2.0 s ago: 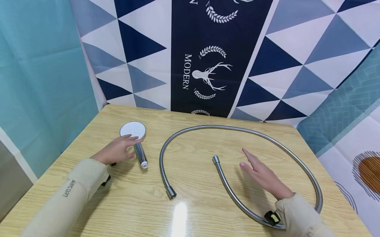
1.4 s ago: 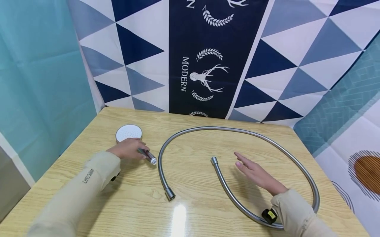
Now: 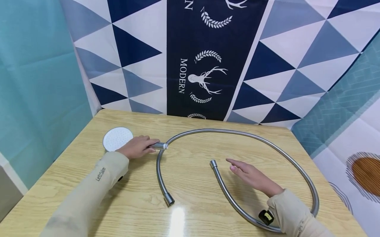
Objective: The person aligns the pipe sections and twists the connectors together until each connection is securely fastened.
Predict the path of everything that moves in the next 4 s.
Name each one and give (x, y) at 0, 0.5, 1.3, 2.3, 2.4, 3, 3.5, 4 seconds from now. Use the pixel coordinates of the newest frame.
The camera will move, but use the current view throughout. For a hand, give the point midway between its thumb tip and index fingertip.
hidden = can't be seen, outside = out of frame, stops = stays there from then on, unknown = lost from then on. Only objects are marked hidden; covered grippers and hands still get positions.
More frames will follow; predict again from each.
chrome handheld shower head: (128, 142) (124, 140) (119, 137) (127, 134) (128, 135) (131, 139) (131, 139) (135, 140)
flexible metal shower hose: (292, 161) (292, 161) (290, 159) (286, 158) (285, 158) (283, 156) (284, 154) (287, 154)
left hand: (164, 147) (166, 148) (169, 148) (176, 148) (176, 149) (178, 155) (178, 156) (182, 158)
right hand: (234, 163) (224, 165) (219, 171) (216, 170) (216, 170) (208, 166) (201, 166) (201, 164)

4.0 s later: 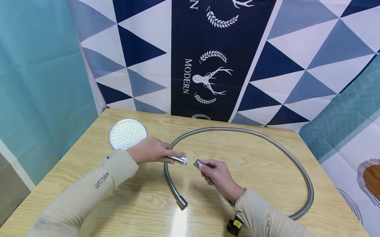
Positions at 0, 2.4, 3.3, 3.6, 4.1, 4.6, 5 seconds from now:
chrome handheld shower head: (138, 141) (142, 143) (145, 144) (144, 145) (146, 147) stops
left hand: (184, 160) (189, 167) (192, 172) stops
right hand: (204, 166) (201, 172) (202, 175) (202, 179) (202, 185) stops

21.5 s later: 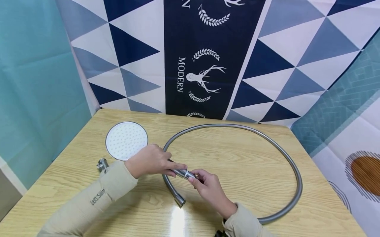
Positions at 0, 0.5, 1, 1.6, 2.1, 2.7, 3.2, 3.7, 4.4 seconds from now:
right hand: (194, 177) (197, 184) (195, 183) (193, 180) stops

